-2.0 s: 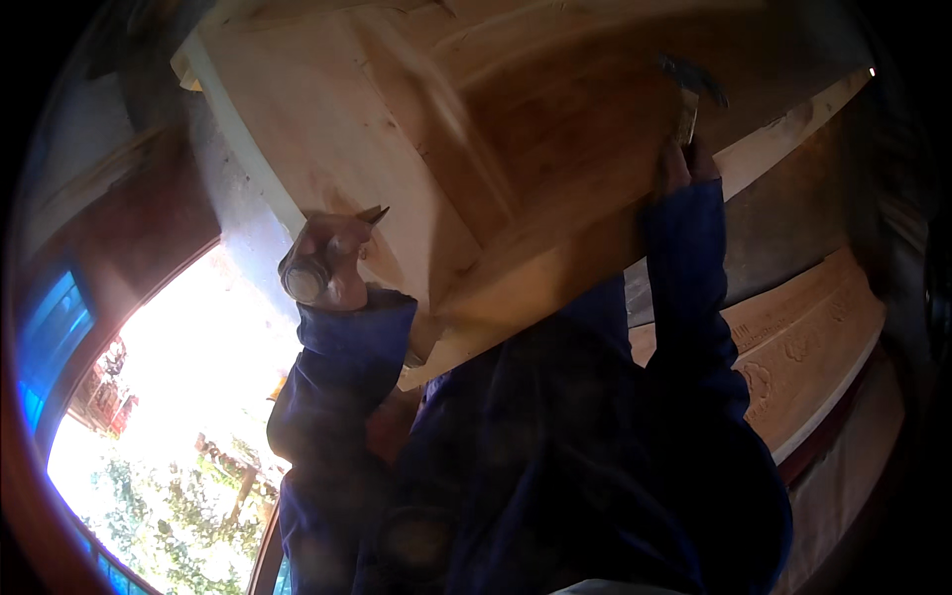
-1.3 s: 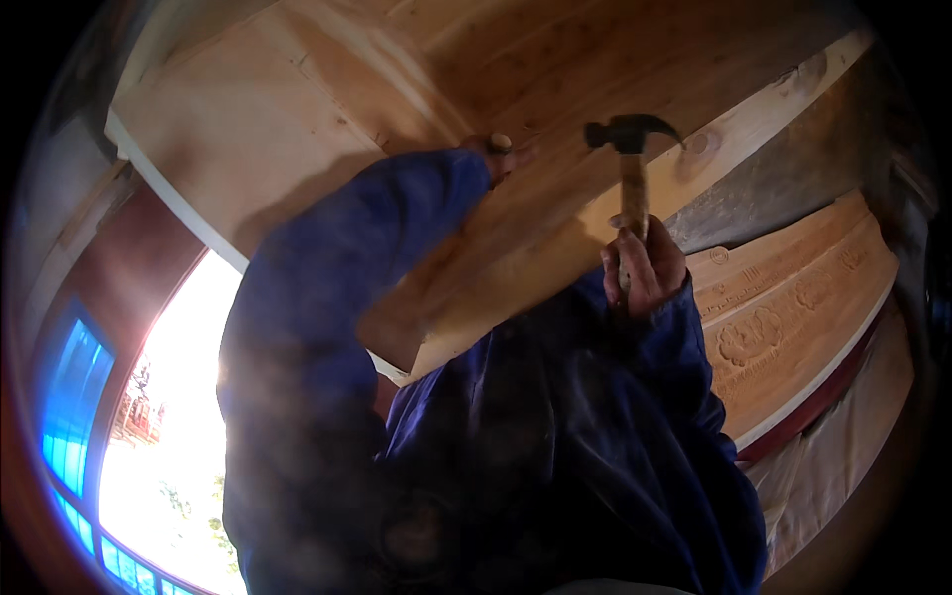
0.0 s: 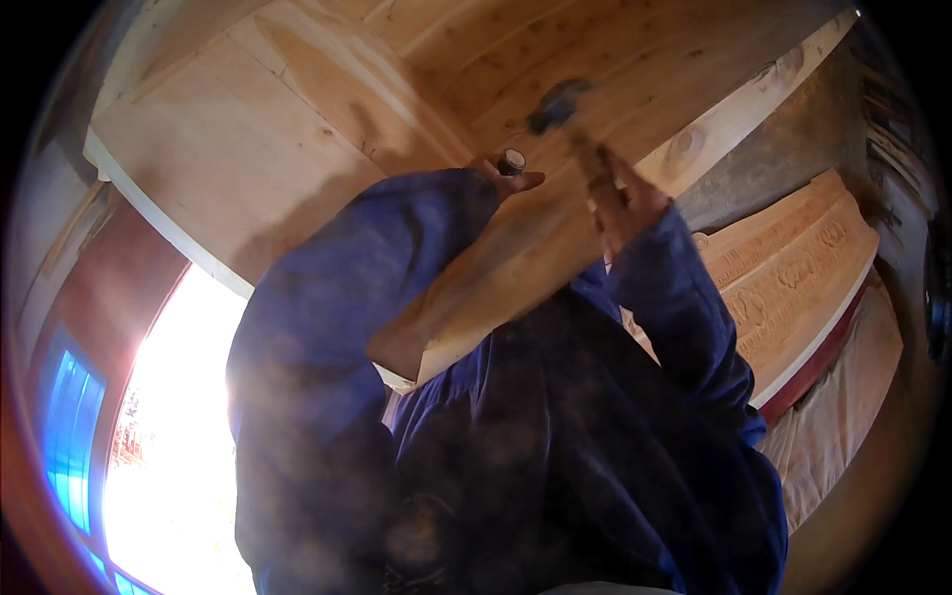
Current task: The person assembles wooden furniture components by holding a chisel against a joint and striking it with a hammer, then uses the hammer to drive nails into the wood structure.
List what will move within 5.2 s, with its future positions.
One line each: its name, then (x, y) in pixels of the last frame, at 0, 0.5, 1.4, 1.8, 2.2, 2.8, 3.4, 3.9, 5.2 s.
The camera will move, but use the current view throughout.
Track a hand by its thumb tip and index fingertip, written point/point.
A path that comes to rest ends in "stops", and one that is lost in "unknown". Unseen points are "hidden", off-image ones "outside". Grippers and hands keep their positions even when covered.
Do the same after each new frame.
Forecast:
claw hammer with wooden handle: (583, 149) (631, 116) (560, 132) (617, 74) (709, 54) (575, 146) (547, 162) (583, 137) (593, 110)
chisel with metal-ringed wooden handle: (510, 164) (511, 169) (491, 140) (503, 149) (508, 146) (509, 155) (520, 163) (466, 122) (502, 157)
left hand: (540, 183)/(512, 184) (544, 176)/(519, 179) (526, 134)/(504, 152) (534, 152)/(516, 161) (541, 157)/(516, 164) (541, 169)/(516, 176) (547, 180)/(530, 184) (499, 114)/(483, 143) (540, 169)/(514, 173)
right hand: (599, 177)/(601, 147) (638, 189)/(634, 140) (576, 179)/(578, 131) (604, 159)/(604, 104) (660, 132)/(666, 82) (610, 190)/(600, 156) (584, 200)/(577, 150) (605, 191)/(606, 132) (603, 184)/(594, 134)

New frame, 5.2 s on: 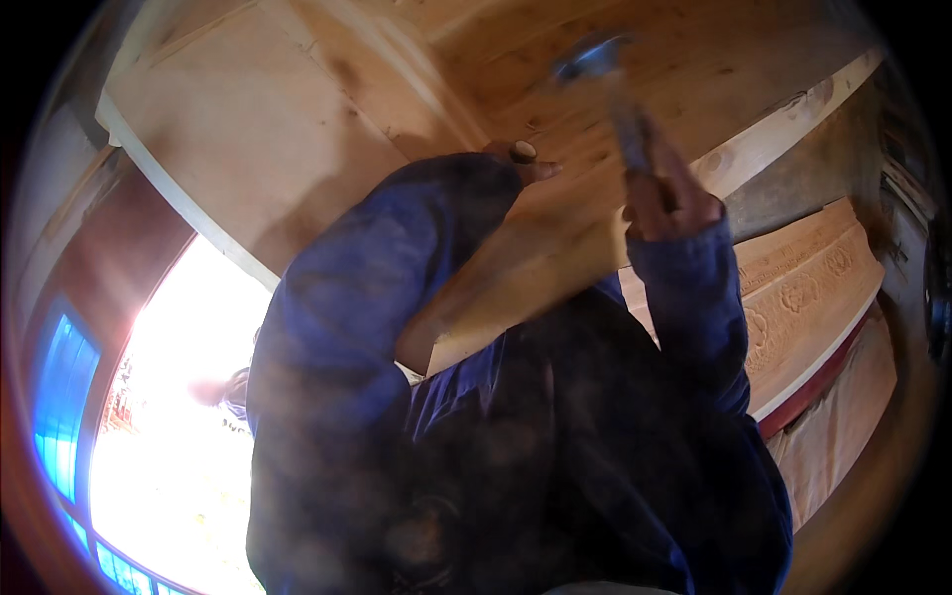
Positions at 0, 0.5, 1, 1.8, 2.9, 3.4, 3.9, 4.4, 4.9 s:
claw hammer with wooden handle: (623, 116) (592, 178) (619, 149) (621, 131) (643, 136) (601, 151) (560, 153) (582, 151) (609, 128)
chisel with metal-ringed wooden handle: (522, 153) (524, 154) (493, 139) (503, 155) (483, 132) (505, 159) (505, 160) (515, 161) (499, 148)
left hand: (560, 168)/(533, 170) (555, 172)/(529, 175) (532, 132)/(507, 150) (542, 165)/(516, 177) (531, 131)/(501, 151) (541, 165)/(515, 175) (536, 168)/(515, 174) (544, 170)/(517, 179) (538, 156)/(511, 162)
right hand: (627, 191)/(622, 141) (610, 224)/(608, 170) (642, 210)/(646, 151) (641, 207)/(649, 142) (651, 209)/(666, 146) (629, 209)/(631, 155) (597, 205)/(582, 151) (614, 198)/(605, 142) (628, 184)/(639, 124)

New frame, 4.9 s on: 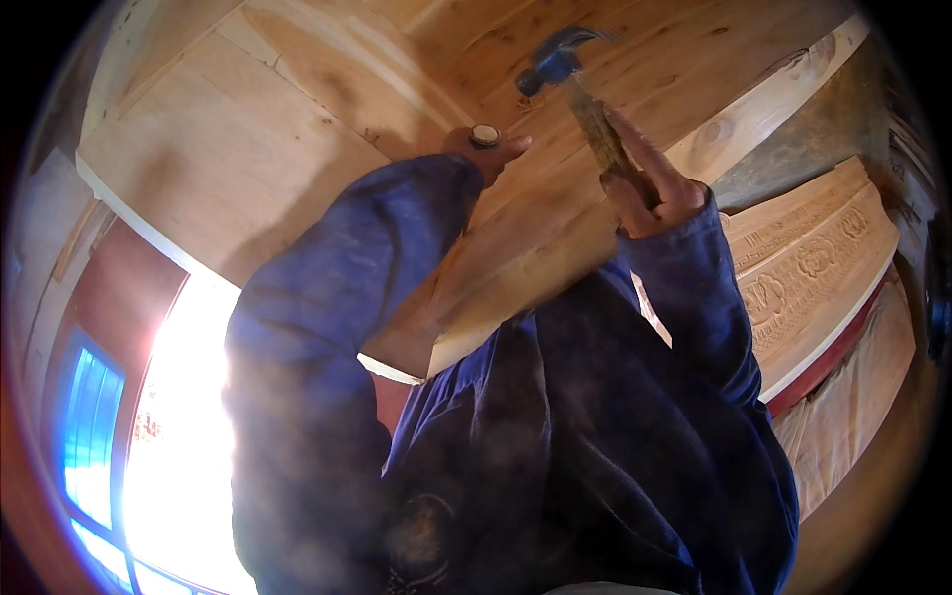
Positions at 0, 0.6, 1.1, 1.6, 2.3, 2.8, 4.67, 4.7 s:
claw hammer with wooden handle: (588, 112) (590, 65) (583, 62) (578, 63) (559, 146) stops
chisel with metal-ringed wooden handle: (483, 138) (485, 139) (488, 141) (479, 138) (480, 142) (463, 145) (463, 152) (464, 152)
left hand: (526, 143)/(498, 151) (524, 140)/(499, 161) (527, 146)/(498, 159) (520, 138)/(494, 155) (511, 140)/(490, 148) (508, 147)/(482, 163) stops
right hand: (616, 171)/(620, 105) (628, 140)/(627, 66) (616, 137)/(617, 64) (609, 126)/(605, 55) (596, 204)/(590, 145) (601, 216)/(596, 155) stops

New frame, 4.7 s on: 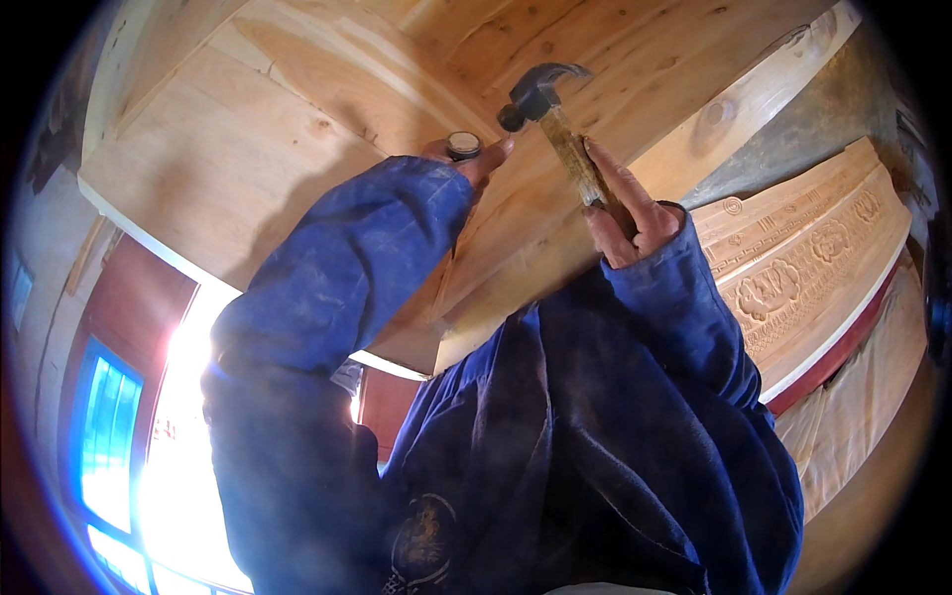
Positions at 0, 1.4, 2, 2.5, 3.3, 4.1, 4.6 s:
claw hammer with wooden handle: (562, 138) (523, 130) (541, 91) (572, 40) (551, 133) (545, 134) (535, 103)
chisel with metal-ringed wooden handle: (463, 147) (463, 145) (464, 141) (457, 139) (485, 155) (461, 139) (466, 139)
left hand: (508, 145)/(480, 164) (511, 138)/(482, 163) (505, 136)/(480, 162) (497, 128)/(470, 153) (524, 162)/(493, 171) (503, 134)/(477, 148) (505, 136)/(480, 152)
right hand: (602, 213)/(597, 149) (581, 166)/(554, 101) (589, 144)/(566, 80) (609, 110)/(597, 37) (599, 188)/(581, 124) (595, 199)/(577, 135) (565, 165)/(551, 96)

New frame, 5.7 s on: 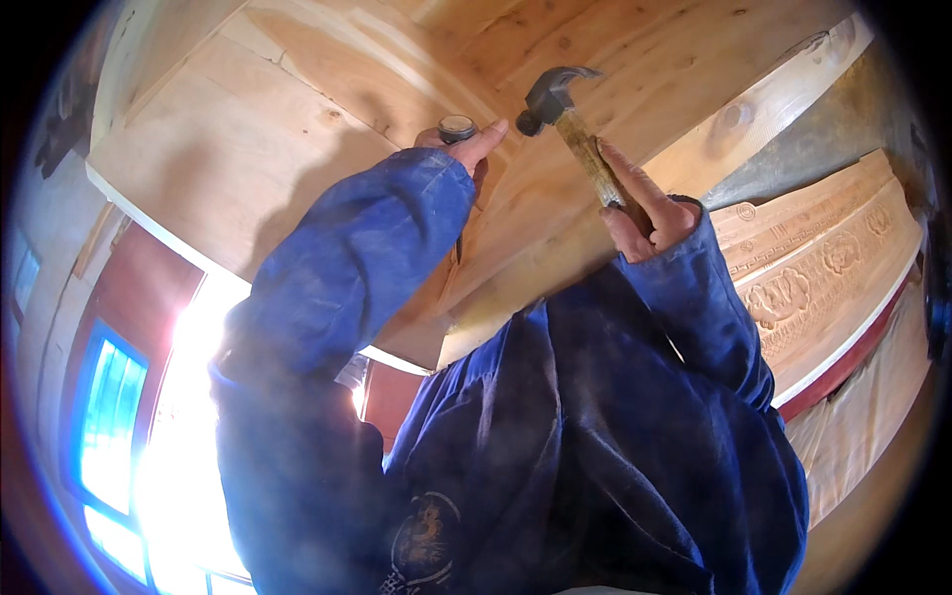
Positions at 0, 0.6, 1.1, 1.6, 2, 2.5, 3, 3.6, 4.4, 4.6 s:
claw hammer with wooden handle: (579, 140) (583, 109) (634, 67) (579, 65) (604, 52) (540, 138) (559, 136) (571, 128) (620, 140) (602, 143)
chisel with metal-ringed wooden handle: (457, 131) (472, 144) (473, 144) (470, 141) (481, 146) (484, 155) (463, 139) (476, 143) (451, 112) (457, 142)
left hand: (501, 121)/(477, 141) (519, 143)/(492, 167) (517, 143)/(491, 170) (514, 140)/(490, 165) (524, 145)/(493, 178) (524, 150)/(500, 172) (503, 127)/(483, 146) (519, 139)/(496, 163) (497, 100)/(470, 125) (501, 128)/(479, 160)
right hand: (621, 209)/(610, 146) (631, 186)/(620, 114) (670, 148)/(665, 71) (622, 140)/(609, 62) (629, 134)/(626, 67) (601, 187)/(581, 120) (614, 209)/(598, 141) (618, 210)/(602, 142) (648, 223)/(654, 153) (644, 218)/(639, 151)

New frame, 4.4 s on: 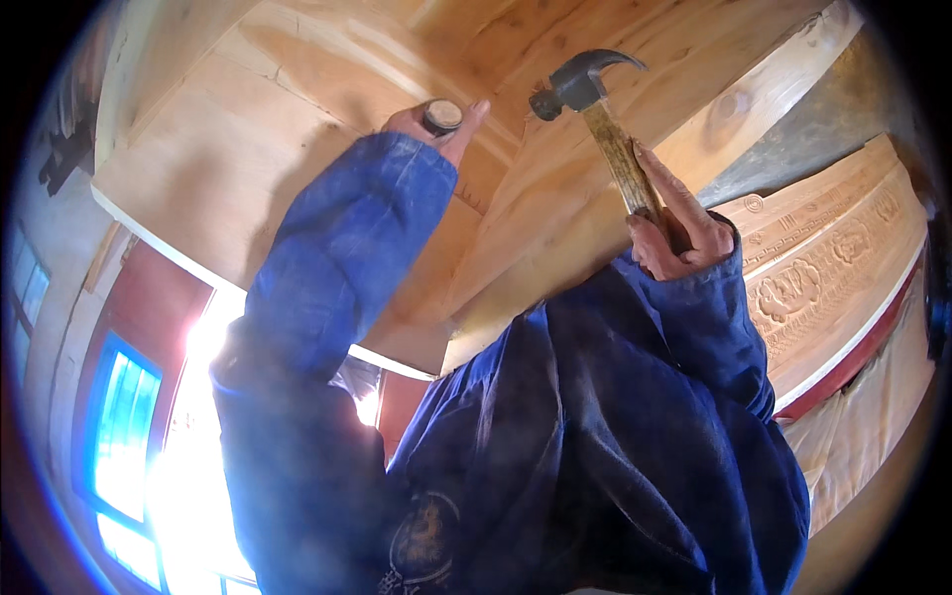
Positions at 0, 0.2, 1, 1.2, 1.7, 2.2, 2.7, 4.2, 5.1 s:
claw hammer with wooden handle: (610, 137) (592, 141) (547, 150) (594, 100) (528, 150) (592, 101) (584, 102) (606, 61) (522, 155)
chisel with metal-ringed wooden handle: (442, 118) (450, 148) (479, 161) (477, 155) (472, 171) (433, 149) (450, 176) (432, 164) (457, 165)
left hand: (486, 104)/(462, 130) (492, 131)/(473, 164) (525, 161)/(497, 190) (522, 158)/(494, 185) (517, 167)/(489, 193) (485, 132)/(458, 168) (499, 166)/(473, 203) (479, 154)/(460, 187) (503, 157)/(484, 180)
right hand: (643, 220)/(645, 148) (638, 214)/(630, 146) (621, 211)/(592, 147) (642, 179)/(624, 100) (606, 190)/(572, 135) (649, 179)/(636, 103) (644, 189)/(628, 106) (653, 158)/(650, 66) (594, 217)/(559, 155)

